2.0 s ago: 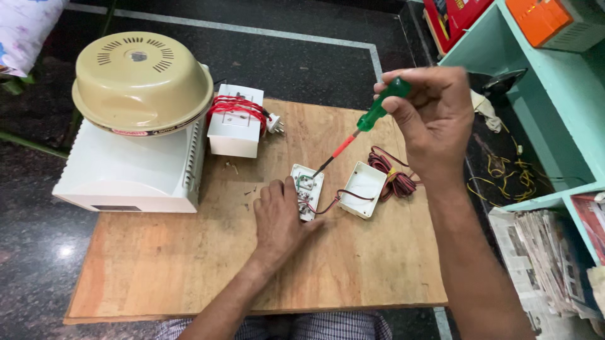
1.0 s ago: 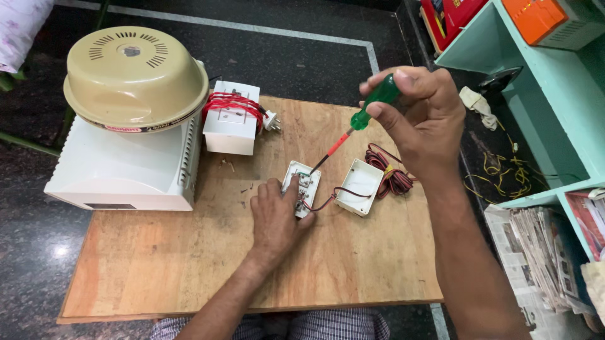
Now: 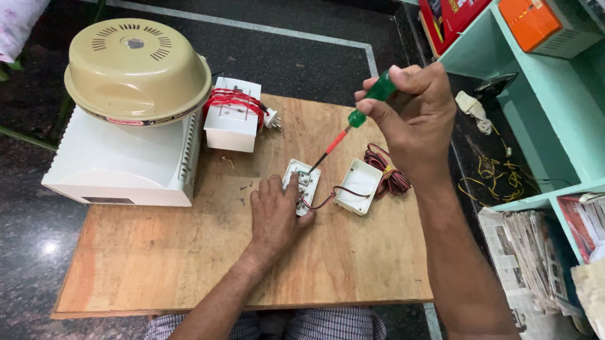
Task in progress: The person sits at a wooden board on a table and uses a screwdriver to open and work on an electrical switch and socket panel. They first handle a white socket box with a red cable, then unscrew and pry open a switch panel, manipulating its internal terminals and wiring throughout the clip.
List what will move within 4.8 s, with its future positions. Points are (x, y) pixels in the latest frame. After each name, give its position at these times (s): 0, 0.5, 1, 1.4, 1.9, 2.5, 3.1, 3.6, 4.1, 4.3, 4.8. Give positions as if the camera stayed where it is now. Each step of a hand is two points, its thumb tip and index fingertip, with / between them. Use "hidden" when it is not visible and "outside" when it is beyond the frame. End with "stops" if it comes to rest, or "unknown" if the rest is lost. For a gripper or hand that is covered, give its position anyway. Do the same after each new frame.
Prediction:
green-handled screwdriver: (351, 126) (358, 121) (372, 134) (369, 139) (358, 141) (347, 142) (327, 141) (324, 136) (329, 137) stops
left hand: (310, 216)/(292, 175) (309, 216)/(293, 175) (307, 219)/(282, 178) (303, 213)/(280, 171) (305, 211)/(291, 179) (304, 210)/(291, 180) stops
right hand: (363, 101)/(392, 88) (373, 93)/(405, 80) (409, 108)/(444, 72) (414, 109)/(429, 87) (374, 112)/(410, 103) (365, 111)/(401, 103) (332, 121)/(365, 102) (344, 110)/(361, 85) (336, 106)/(347, 76) (346, 105)/(348, 76) (351, 110)/(354, 82)

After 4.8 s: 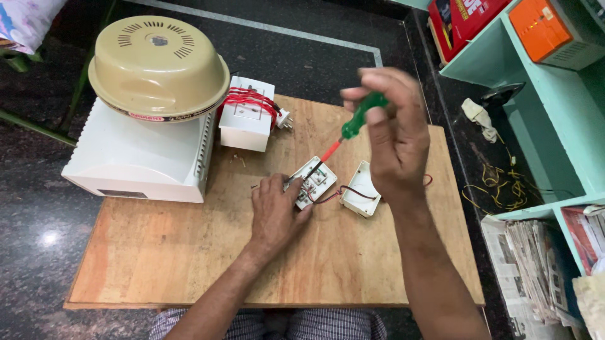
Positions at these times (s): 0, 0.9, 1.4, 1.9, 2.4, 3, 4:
green-handled screwdriver: (344, 137) (413, 156) (382, 177) (377, 181) (385, 150) (377, 140) (367, 148)
right hand: (367, 114)/(371, 86) (339, 144)/(337, 136) (320, 178)/(320, 176) (320, 180)/(319, 176) (333, 123)/(332, 109) (460, 94)/(417, 100) (436, 96)/(406, 122)

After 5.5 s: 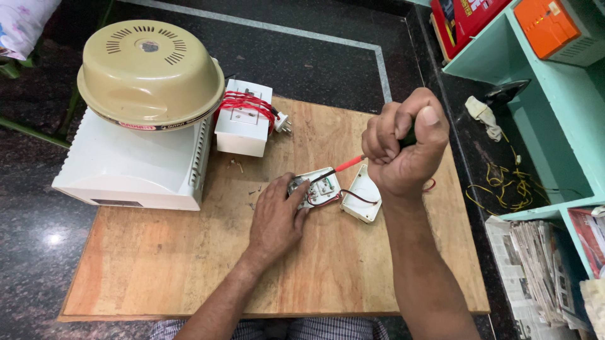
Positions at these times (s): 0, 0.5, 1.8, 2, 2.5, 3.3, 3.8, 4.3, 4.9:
green-handled screwdriver: (366, 156) (357, 150) (356, 136) (355, 131) (361, 135) (364, 133) (357, 134) stops
left hand: (305, 210)/(305, 181) (302, 208)/(294, 173) (302, 196)/(296, 161) stops
right hand: (435, 109)/(404, 135) (421, 114)/(396, 105) (372, 94)/(404, 92) (381, 102)/(398, 93) (375, 103)/(405, 91) (385, 88)/(413, 87) (382, 103)/(402, 94) (373, 102)/(401, 91) (369, 100)/(399, 93)

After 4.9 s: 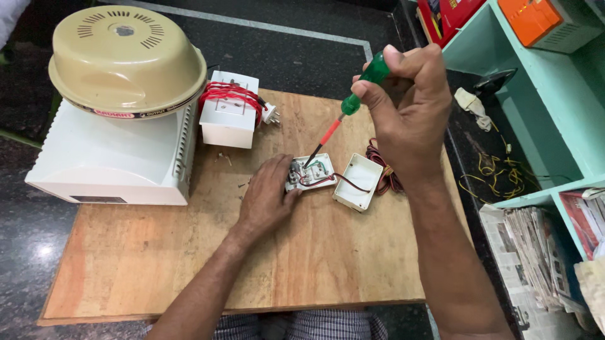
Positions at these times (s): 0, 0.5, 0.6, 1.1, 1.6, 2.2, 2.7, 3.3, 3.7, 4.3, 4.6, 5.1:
green-handled screwdriver: (344, 113) (345, 113) (343, 116) (379, 121) (376, 135) (368, 138) (369, 137) (369, 137) (379, 135) (376, 137) stops
left hand: (298, 191)/(289, 155) (297, 191)/(289, 155) (298, 190)/(291, 159) (292, 196)/(306, 169) (294, 201)/(308, 191) (296, 198)/(310, 190) (296, 199)/(309, 190) (294, 198)/(308, 190) (294, 199)/(310, 185) (306, 194)/(299, 156) stops
right hand: (356, 82)/(386, 73) (357, 81)/(389, 77) (354, 85)/(383, 76) (407, 95)/(450, 79) (410, 116)/(432, 93) (399, 116)/(420, 97) (403, 114)/(423, 95) (399, 114)/(419, 95) (413, 115)/(437, 97) (408, 120)/(431, 100) (412, 118)/(438, 96) (409, 116)/(432, 97)

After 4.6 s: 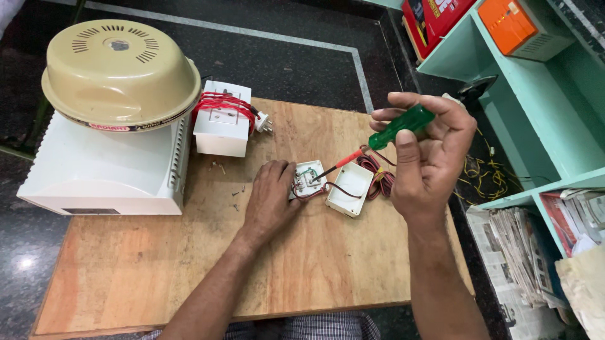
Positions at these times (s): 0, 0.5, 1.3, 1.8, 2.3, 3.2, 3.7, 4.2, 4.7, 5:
green-handled screwdriver: (370, 146) (366, 146) (363, 148) (354, 146) (345, 153) (342, 151) (341, 144) (343, 149) (350, 143) (350, 146)
left hand: (300, 198)/(292, 163) (300, 198)/(293, 164) (302, 198)/(293, 163) (304, 198)/(292, 163) (302, 199)/(291, 164) (301, 199)/(297, 167) (298, 202)/(307, 179) stops
right hand: (401, 128)/(425, 108) (398, 126)/(419, 108) (386, 129)/(412, 113) (379, 131)/(398, 116) (342, 135)/(365, 110) (340, 130)/(352, 100) (358, 126)/(360, 98) (354, 132)/(366, 103) (368, 123)/(379, 98) (365, 123)/(383, 110)

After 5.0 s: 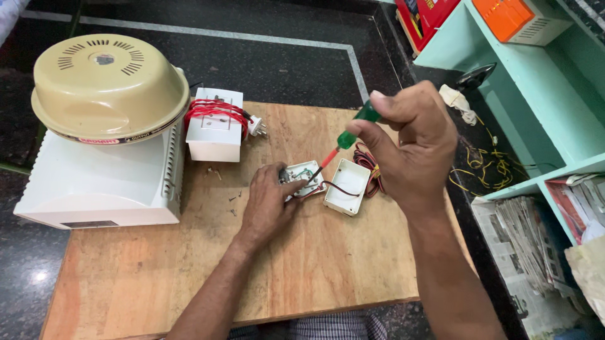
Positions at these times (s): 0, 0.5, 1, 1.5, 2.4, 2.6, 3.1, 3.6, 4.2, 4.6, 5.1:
green-handled screwdriver: (341, 145) (346, 150) (348, 147) (348, 147) (345, 147) (344, 151) (342, 151) (344, 148) (341, 149) (347, 150) (355, 143)
left hand: (297, 203)/(304, 181) (297, 203)/(304, 182) (298, 200)/(299, 172) (297, 197)/(288, 160) stops
right hand: (354, 121)/(371, 108) (376, 131)/(387, 125) (371, 130)/(395, 119) (365, 124)/(391, 111) (358, 126)/(385, 111) (356, 127)/(386, 114) (357, 135)/(383, 116) (360, 134)/(388, 115) (357, 136)/(382, 117) (363, 135)/(393, 124) (375, 126)/(412, 113)

